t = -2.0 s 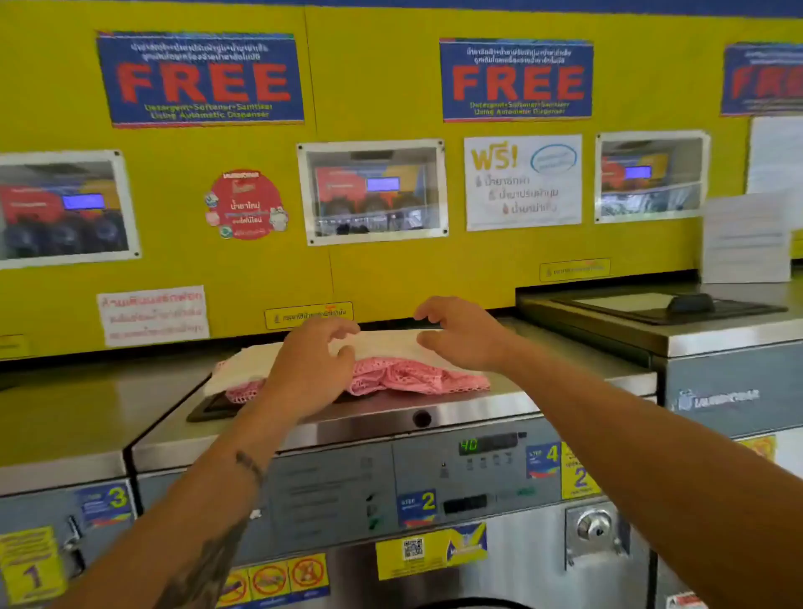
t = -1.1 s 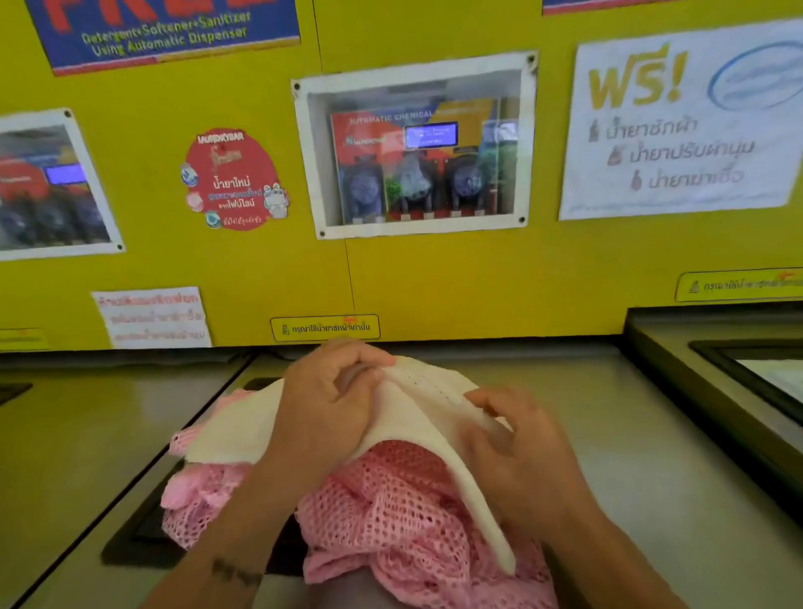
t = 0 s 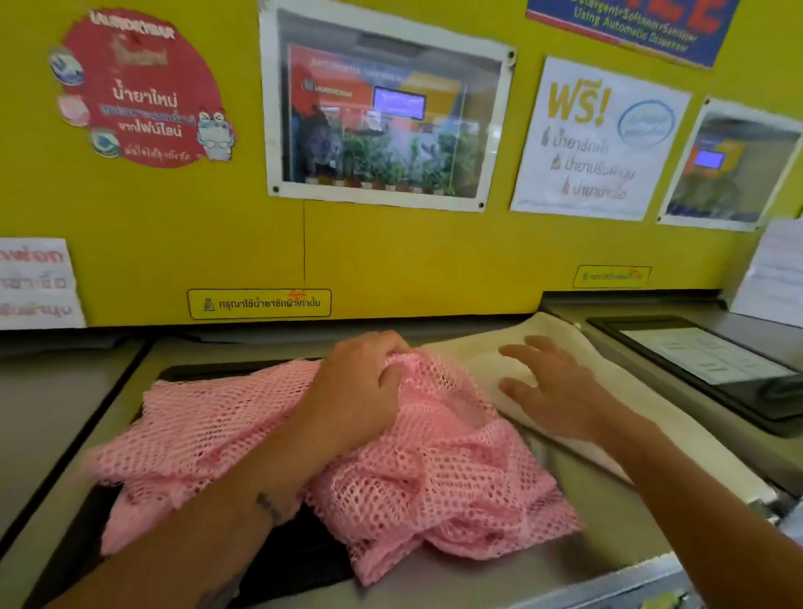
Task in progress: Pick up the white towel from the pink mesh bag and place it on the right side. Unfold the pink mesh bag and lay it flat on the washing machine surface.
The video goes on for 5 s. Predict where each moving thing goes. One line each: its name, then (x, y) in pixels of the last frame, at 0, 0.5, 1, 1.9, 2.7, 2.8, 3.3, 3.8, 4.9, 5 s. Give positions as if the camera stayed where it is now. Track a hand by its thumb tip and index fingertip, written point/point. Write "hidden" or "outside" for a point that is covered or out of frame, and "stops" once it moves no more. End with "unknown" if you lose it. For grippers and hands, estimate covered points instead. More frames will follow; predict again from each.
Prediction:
pink mesh laundry bag: (207, 427) (207, 427) (207, 427) (218, 414) (231, 458) (231, 457) (229, 448) (263, 442) (295, 494) (303, 490)
pink mesh laundry bag: (433, 465) (415, 425) (526, 377) (531, 386) stops
left hand: (403, 361)/(416, 357) (377, 348)/(388, 350) (385, 372)/(403, 371) (53, 288)/(79, 296) (175, 435)/(156, 402) (152, 409)/(139, 391) (208, 451)/(220, 366) (178, 463)/(200, 413) (135, 436)/(142, 391) (104, 394)/(108, 359)
right hand: (500, 379)/(498, 347) (451, 406)/(431, 366) (558, 389)/(558, 378) (419, 340)/(395, 330) (372, 379)/(371, 373) (367, 376)/(365, 357) (327, 410)/(314, 389) (282, 406)/(303, 431) (344, 443)/(338, 397) (354, 411)/(341, 385)

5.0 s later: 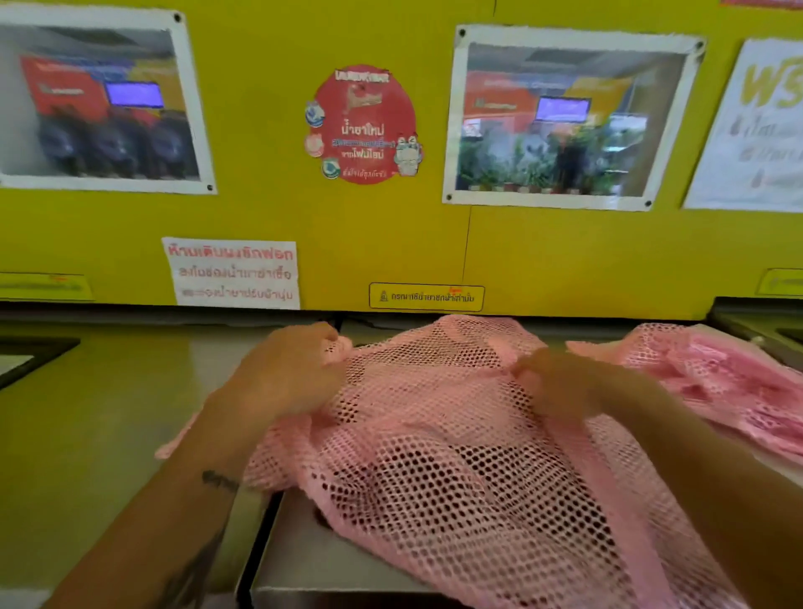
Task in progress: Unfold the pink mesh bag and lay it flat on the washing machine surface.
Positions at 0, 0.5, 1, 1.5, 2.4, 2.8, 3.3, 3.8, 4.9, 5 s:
pink mesh laundry bag: (458, 465) (434, 458) (423, 455) (416, 456) (393, 474) (447, 525) stops
pink mesh laundry bag: (709, 377) (709, 377) (709, 377) (709, 377) (709, 377) (709, 377) (706, 401) (802, 394) (462, 384) (461, 416)
left hand: (348, 354)/(342, 331) (297, 407)/(261, 350) (217, 446)/(238, 434) (278, 494)/(281, 433) (344, 423)/(329, 385) (386, 460)/(372, 411) (614, 394)/(624, 352) (652, 288)/(670, 282) (355, 322)/(334, 332) (369, 392)/(363, 385)
right hand: (526, 395)/(506, 372) (412, 389)/(429, 356) (375, 379)/(384, 361) (315, 389)/(318, 365) (494, 422)/(500, 383) (556, 433)/(539, 384) (700, 397)/(671, 363) (769, 374)/(759, 370) (640, 362)/(646, 364) (643, 371)/(647, 375)

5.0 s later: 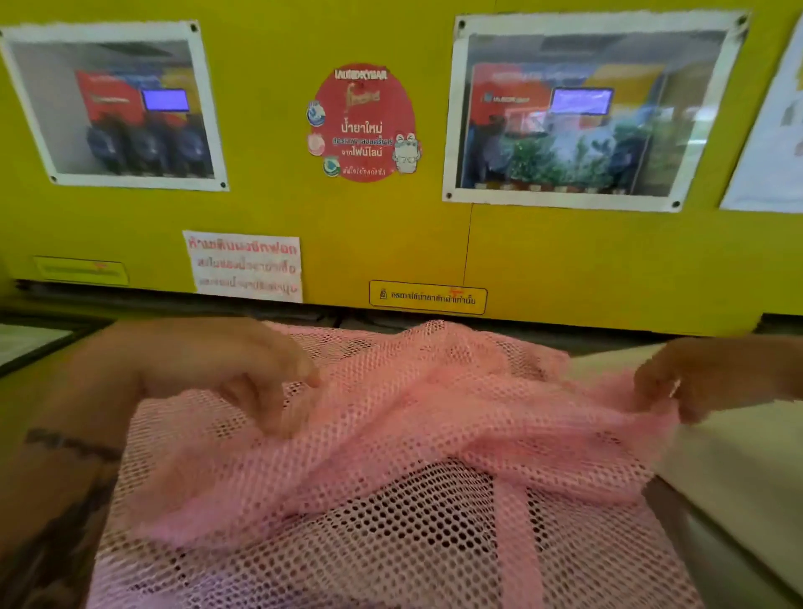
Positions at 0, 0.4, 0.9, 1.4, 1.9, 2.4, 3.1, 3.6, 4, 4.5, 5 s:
pink mesh laundry bag: (408, 421) (441, 415) (405, 413) (343, 430) (278, 433) (273, 451) (262, 478) (321, 447) (269, 426) (291, 405) (300, 411)
left hand: (309, 388)/(320, 381) (393, 360)/(394, 331) (288, 305)/(301, 293) (256, 430)/(258, 409) (95, 400)/(127, 388) (87, 395)/(111, 386) outside (249, 427)/(260, 409) (430, 465)/(433, 424) (390, 387)/(403, 384) (492, 449)/(469, 428)
right hand: (640, 392)/(642, 397) (533, 378)/(499, 358) (534, 377)/(524, 348) (362, 302)/(355, 303) (282, 273)/(282, 260) (284, 362)/(273, 353) (253, 353)/(237, 351) (327, 356)/(311, 342) (549, 452)/(493, 406) (485, 467)/(494, 469) (539, 391)/(519, 395)

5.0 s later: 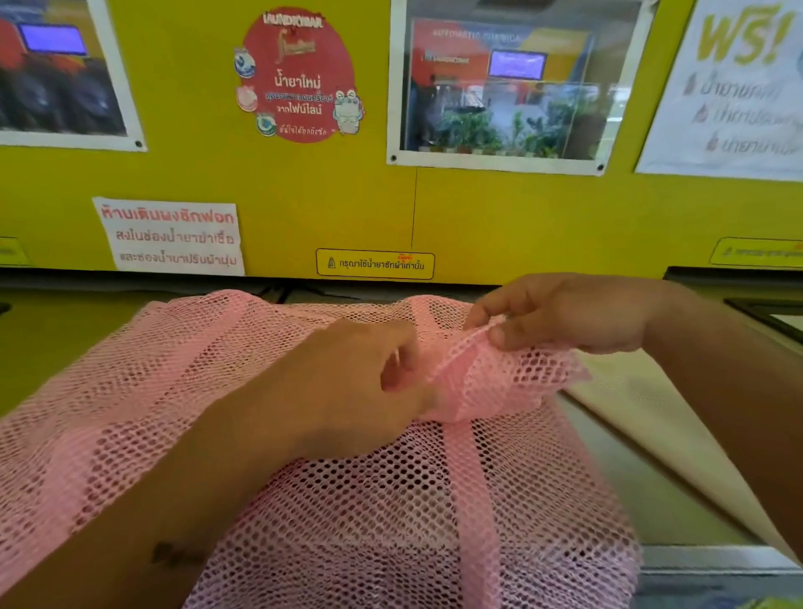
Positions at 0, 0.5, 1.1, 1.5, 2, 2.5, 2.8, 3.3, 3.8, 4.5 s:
pink mesh laundry bag: (251, 377) (279, 354) (268, 393) (301, 422) (327, 416) (360, 463) (360, 463) (272, 473) (249, 458) (274, 456)
left hand: (446, 391)/(424, 375) (396, 375)/(406, 409) (426, 421)/(429, 429) (488, 542)/(484, 459) (505, 543)/(520, 518) (330, 551)/(361, 537) (54, 557)/(65, 521) outside outside (75, 425)/(71, 395)
right hand: (486, 338)/(468, 344) (489, 367)/(472, 363) (472, 334)/(461, 320) (487, 298)/(475, 295) (465, 322)/(472, 311) (424, 405)/(394, 401) (343, 419)/(299, 407) (130, 419)/(90, 396) (112, 394)/(119, 367) (292, 352)/(274, 337)

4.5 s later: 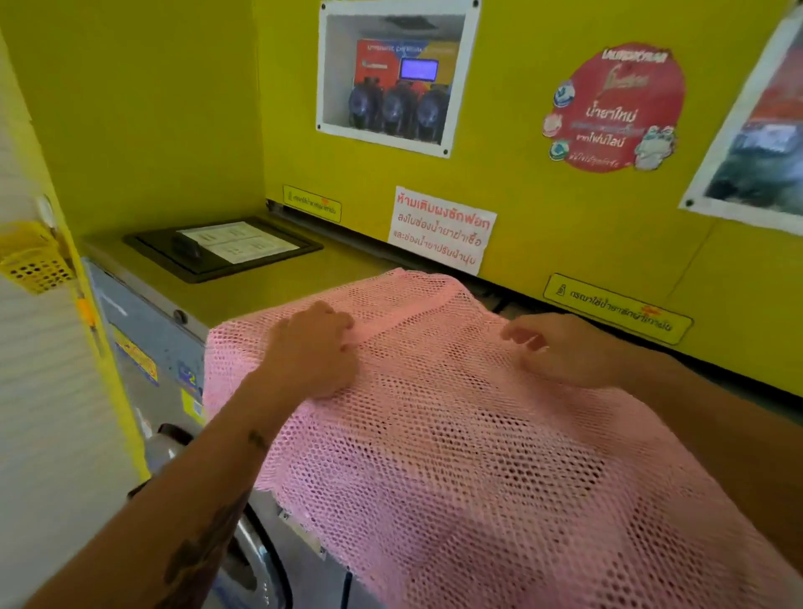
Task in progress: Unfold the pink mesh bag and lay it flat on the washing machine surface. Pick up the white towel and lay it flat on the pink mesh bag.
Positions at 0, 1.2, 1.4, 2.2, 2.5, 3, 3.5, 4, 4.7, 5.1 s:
pink mesh laundry bag: (464, 439) (534, 455) (526, 432) (385, 347) (346, 347) (331, 343) (351, 359) (446, 344) stops
left hand: (357, 344)/(357, 322) (751, 569)/outside (649, 494)/(755, 484) (310, 384)/(347, 368) (250, 298)/(273, 289) (355, 338)/(357, 308) (390, 317)/(390, 298) (679, 374)/(699, 358) outside outside
right hand: (514, 359)/(500, 339) (721, 415)/(698, 385) (680, 362)/(647, 328) (471, 231)/(454, 218) (427, 235)/(414, 220) (378, 303)/(385, 294) (434, 304)/(436, 284) (767, 402)/(729, 362) outside outside

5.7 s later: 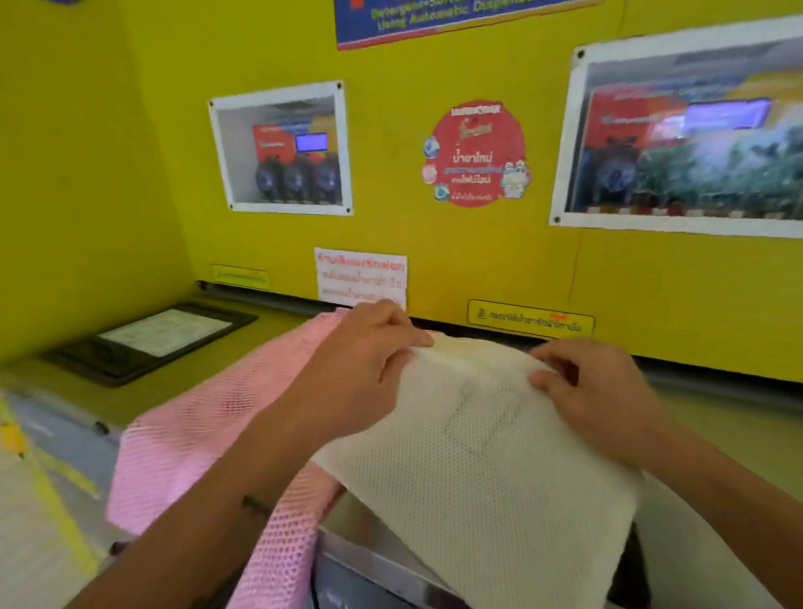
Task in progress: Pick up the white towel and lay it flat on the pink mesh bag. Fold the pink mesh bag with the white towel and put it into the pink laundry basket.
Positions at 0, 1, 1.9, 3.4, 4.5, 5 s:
white mesh towel: (489, 446) (239, 452) (216, 442) (124, 348) (244, 347) (216, 334)
pink mesh laundry bag: (220, 421) (220, 421) (171, 578) (143, 413) (340, 386) (294, 390)
left hand: (406, 349)/(430, 338) (217, 394)/(243, 369) (211, 591)/(202, 458) (213, 372)/(229, 290) (340, 376)/(346, 348) (248, 369)/(241, 352)
right hand: (531, 373)/(522, 361) (325, 398)/(311, 396) (252, 568)/(251, 468) (284, 400)/(201, 335) (417, 360)/(428, 342) (348, 373)/(363, 319)

